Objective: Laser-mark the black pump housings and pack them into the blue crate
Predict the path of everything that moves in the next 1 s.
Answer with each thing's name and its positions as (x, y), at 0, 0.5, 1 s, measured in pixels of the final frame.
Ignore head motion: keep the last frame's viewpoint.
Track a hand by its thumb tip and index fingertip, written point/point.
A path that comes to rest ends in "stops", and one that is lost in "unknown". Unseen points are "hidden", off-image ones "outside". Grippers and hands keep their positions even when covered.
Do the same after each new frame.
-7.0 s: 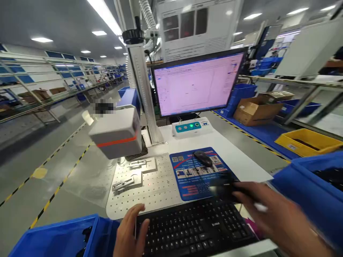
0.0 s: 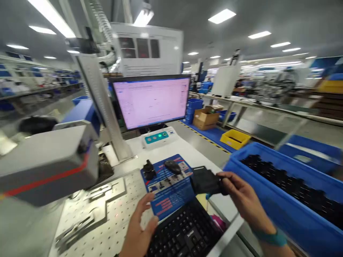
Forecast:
black pump housing: (207, 181) (122, 220) (120, 213)
left hand: (152, 213)/(149, 195) (115, 237)/(108, 212) (117, 228)/(112, 206)

